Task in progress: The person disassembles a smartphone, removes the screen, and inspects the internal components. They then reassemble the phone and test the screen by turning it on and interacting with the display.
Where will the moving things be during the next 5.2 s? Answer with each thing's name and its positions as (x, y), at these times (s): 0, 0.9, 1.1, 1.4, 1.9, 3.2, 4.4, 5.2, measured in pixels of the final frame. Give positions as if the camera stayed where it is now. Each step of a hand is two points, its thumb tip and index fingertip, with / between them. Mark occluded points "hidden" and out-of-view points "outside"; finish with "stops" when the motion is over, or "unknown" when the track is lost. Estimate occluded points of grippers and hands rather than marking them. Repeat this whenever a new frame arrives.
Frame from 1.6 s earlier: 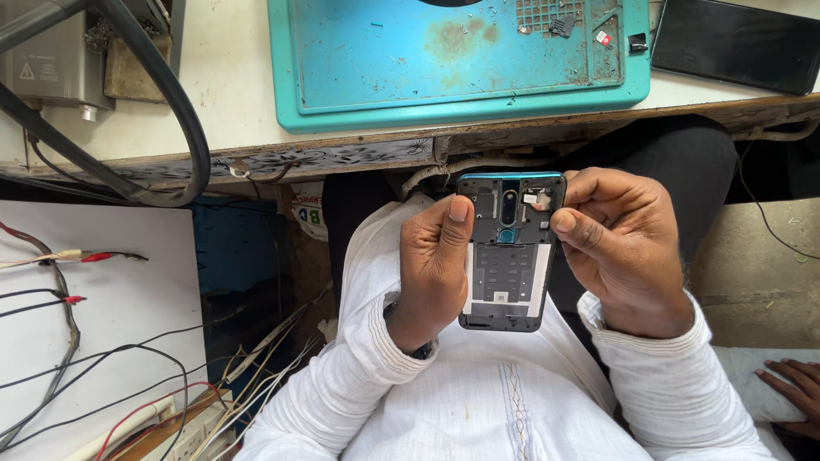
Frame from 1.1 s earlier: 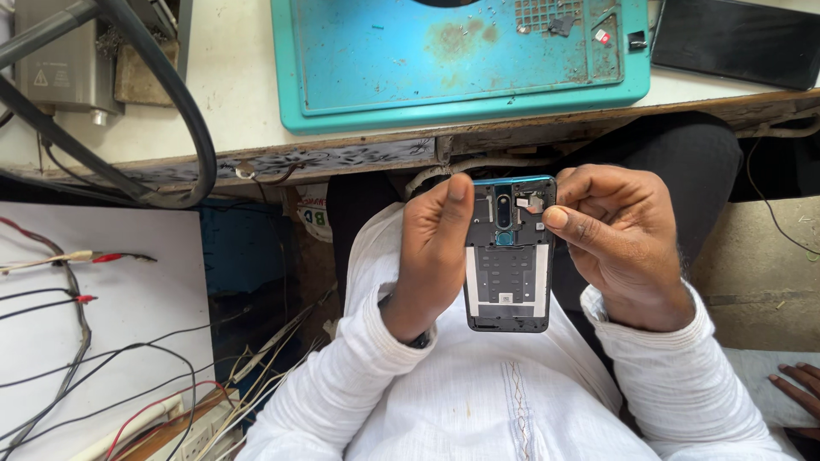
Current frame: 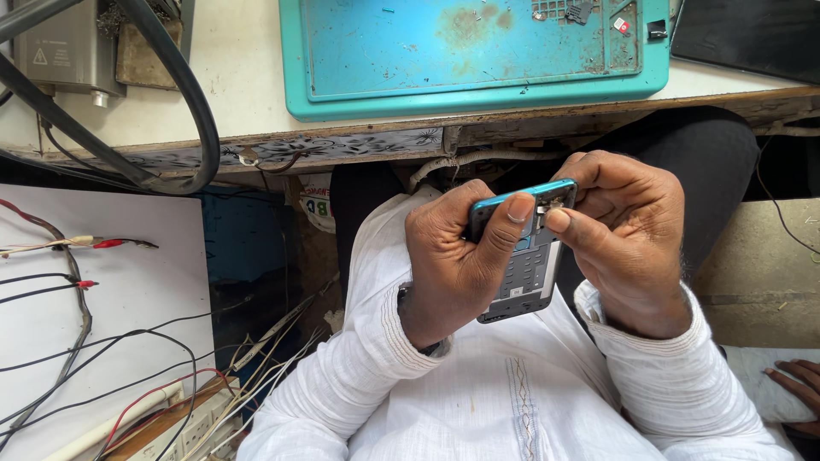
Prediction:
phone screen assembly with battery and circuit board: (520, 254) (518, 258) (512, 250) (511, 241) (511, 243) (475, 231) (431, 139) (453, 152)
black phone midframe with teal edges: (520, 251) (518, 256) (512, 247) (511, 239) (511, 240) (474, 228) (435, 138) (473, 148)
left hand: (526, 208)/(510, 237) (496, 203)/(486, 242) (492, 184)/(490, 208) (515, 204)/(500, 187) (514, 197)/(497, 183) (432, 200)/(443, 181) (470, 195)/(384, 80) (507, 210)/(401, 85)
right hand: (556, 218)/(556, 205) (547, 229)/(545, 207) (535, 256)/(534, 240) (533, 255)/(534, 242) (530, 259)/(535, 248) (515, 258)/(509, 246) (481, 226)/(475, 182) (520, 195)/(509, 155)

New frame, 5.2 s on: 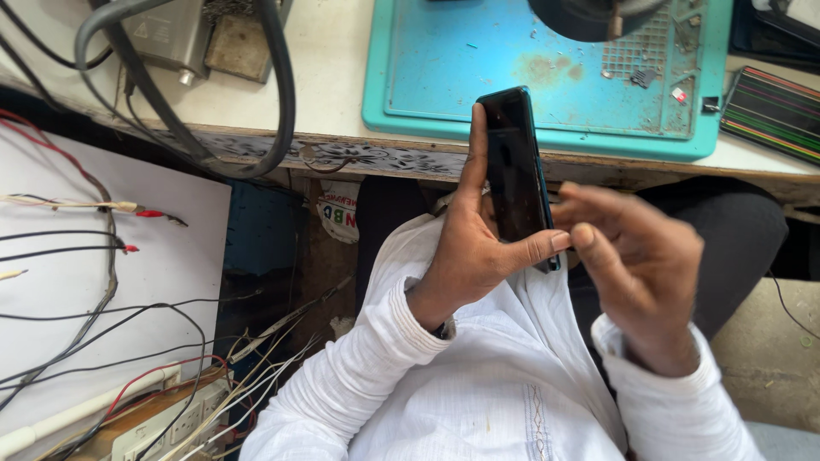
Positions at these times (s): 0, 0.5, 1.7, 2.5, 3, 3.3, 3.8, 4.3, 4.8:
phone screen assembly with battery and circuit board: (516, 177) (527, 202) (539, 213) (509, 250) (485, 230) (492, 225) (479, 218) (466, 213) (445, 204)
black phone midframe with teal edges: (536, 177) (531, 202) (543, 213) (514, 247) (491, 230) (499, 222) (489, 216) (494, 207) (505, 181)
left hand: (560, 238)/(476, 109) (559, 263)/(490, 135) (554, 281)/(525, 152) (491, 306)/(526, 207) (500, 289)/(468, 162) (469, 232)/(480, 149) (409, 181)/(458, 126) (416, 180)/(456, 115) (449, 196)/(456, 131)
right hand: (574, 226)/(569, 189) (563, 203)/(575, 137) (594, 190)/(602, 168) (577, 241)/(565, 206) (511, 321)/(527, 240) (496, 309)/(524, 241) (487, 301)/(532, 231) (505, 287)/(538, 214) (558, 259)/(541, 209)

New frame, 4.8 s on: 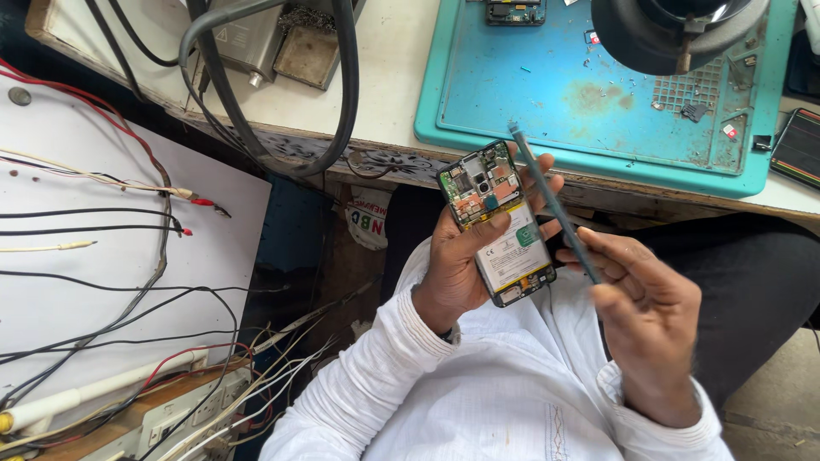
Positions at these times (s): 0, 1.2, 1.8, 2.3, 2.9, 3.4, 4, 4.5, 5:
phone screen assembly with battery and circuit board: (496, 224) (438, 233) (457, 235) (483, 194) (478, 120) (481, 113) (481, 109) (476, 114) (476, 114)
black phone midframe with teal edges: (557, 209) (498, 198) (520, 191) (639, 203) (652, 217) (706, 240) (709, 232) (723, 242) (662, 242)
left hand: (503, 217)/(514, 156) (427, 250)/(466, 179) (452, 254)/(490, 176) (488, 190)/(510, 123) (509, 123)/(529, 63) (488, 114)/(520, 45) (502, 143)/(521, 66) (597, 200)/(590, 126) (643, 235)/(650, 181)
right hand: (605, 290)/(590, 240) (534, 72)/(540, 58) (579, 190)/(577, 182) (677, 231)/(683, 227) (678, 258)/(686, 257) (743, 268)/(730, 270) (749, 266)/(746, 267) (759, 277)/(750, 273) (714, 292)/(721, 287)

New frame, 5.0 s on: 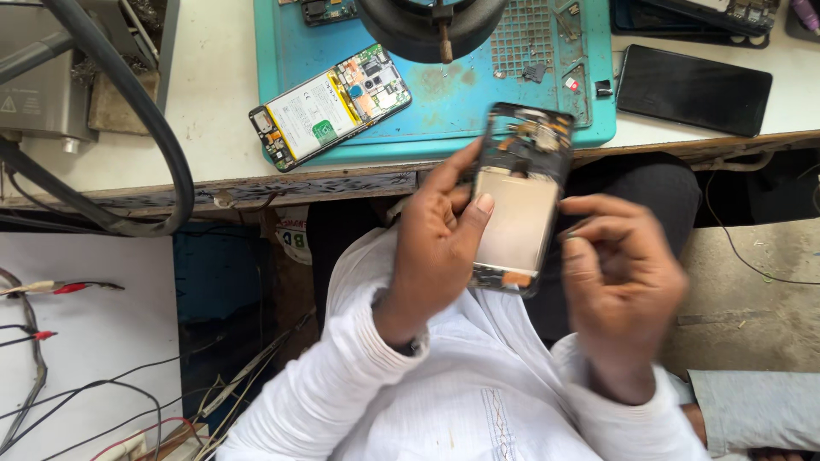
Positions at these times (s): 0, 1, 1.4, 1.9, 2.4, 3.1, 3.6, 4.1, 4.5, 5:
black phone midframe with teal edges: (518, 200) (524, 265) (525, 260) (521, 255) (524, 254) (525, 257) (519, 253) (503, 256) (365, 260) (302, 254)
tiny teal side button: hidden hidden (530, 210) (528, 201) (526, 191) (519, 196) (514, 200) hidden hidden hidden
left hand: (495, 199)/(491, 139) (520, 229)/(516, 224) (512, 218)/(504, 219) (496, 219)/(503, 182) (504, 220)/(517, 186) (499, 227)/(525, 181) (495, 228)/(533, 177) (480, 243)/(503, 187) (343, 267)/(341, 202) (277, 274)/(254, 203)
right hand: (576, 236)/(581, 230) (540, 244)/(547, 207) (548, 240)/(550, 205) (550, 215)/(554, 187) (544, 203)/(548, 180) (544, 195)/(554, 175) (555, 197)/(537, 194) (538, 205)/(511, 202) (442, 156)/(440, 154) (304, 164)/(302, 89)

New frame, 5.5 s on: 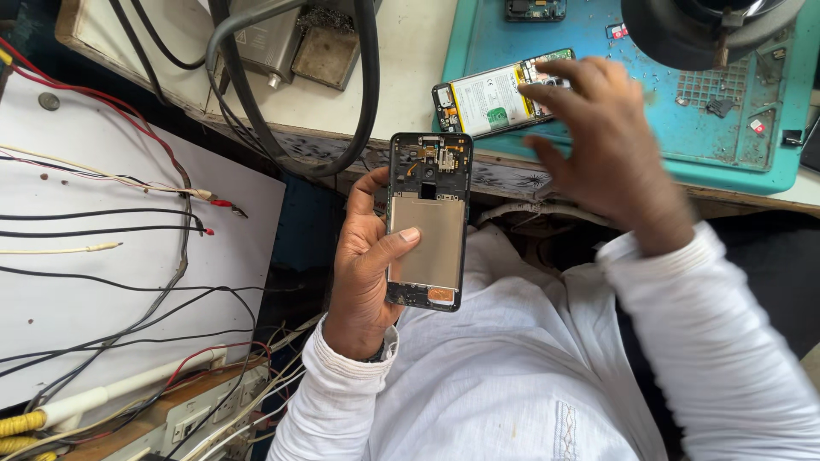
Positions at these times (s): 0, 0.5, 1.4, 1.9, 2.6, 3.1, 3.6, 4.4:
phone screen assembly with battery and circuit board: (506, 97) (511, 106) (587, 133) (741, 262) (759, 380) (799, 392) (787, 390) (785, 383)
black phone midframe with teal edges: (428, 222) (414, 212) (477, 188) (514, 195) (571, 204) (575, 235) (572, 240) (573, 246)
left hand: (414, 233)/(394, 166) (404, 224)/(382, 162) (493, 209)/(490, 139) unknown
right hand: (526, 146)/(526, 84) (523, 158)/(494, 91) (590, 140)/(599, 128) (664, 265)/(679, 261) (718, 374)/(757, 397) (741, 377)/(763, 376) (749, 393)/(782, 378) (741, 381)/(775, 389)

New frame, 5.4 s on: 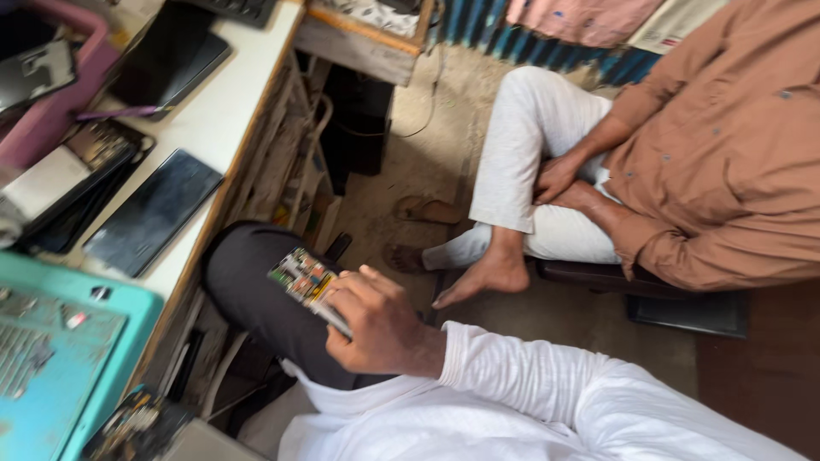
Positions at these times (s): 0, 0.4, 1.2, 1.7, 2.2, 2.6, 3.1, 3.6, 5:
phone screen assembly with battery and circuit board: (320, 292) (380, 231) (230, 317) (214, 356) (206, 364) (217, 352) (217, 359) (206, 369) (217, 420)
black phone midframe with teal edges: (160, 433) (262, 352) (239, 350) (225, 370) (224, 372) (218, 355) (217, 359) (206, 369) (209, 411)
left hand: (259, 391)/(192, 372) (261, 371)/(207, 349) (230, 366)/(200, 349) (209, 379)/(189, 357) (206, 380)/(188, 356) (205, 378)/(192, 355) (217, 377)/(178, 366) (215, 382)/(176, 373) (189, 449)/(178, 408)
right hand: (332, 329)/(329, 298) (388, 247)/(387, 237) (253, 322)/(247, 309) (230, 360)/(220, 337) (219, 368)/(194, 327) (222, 364)/(196, 322) (235, 359)/(216, 330) (225, 366)/(199, 338) (217, 380)/(205, 355)

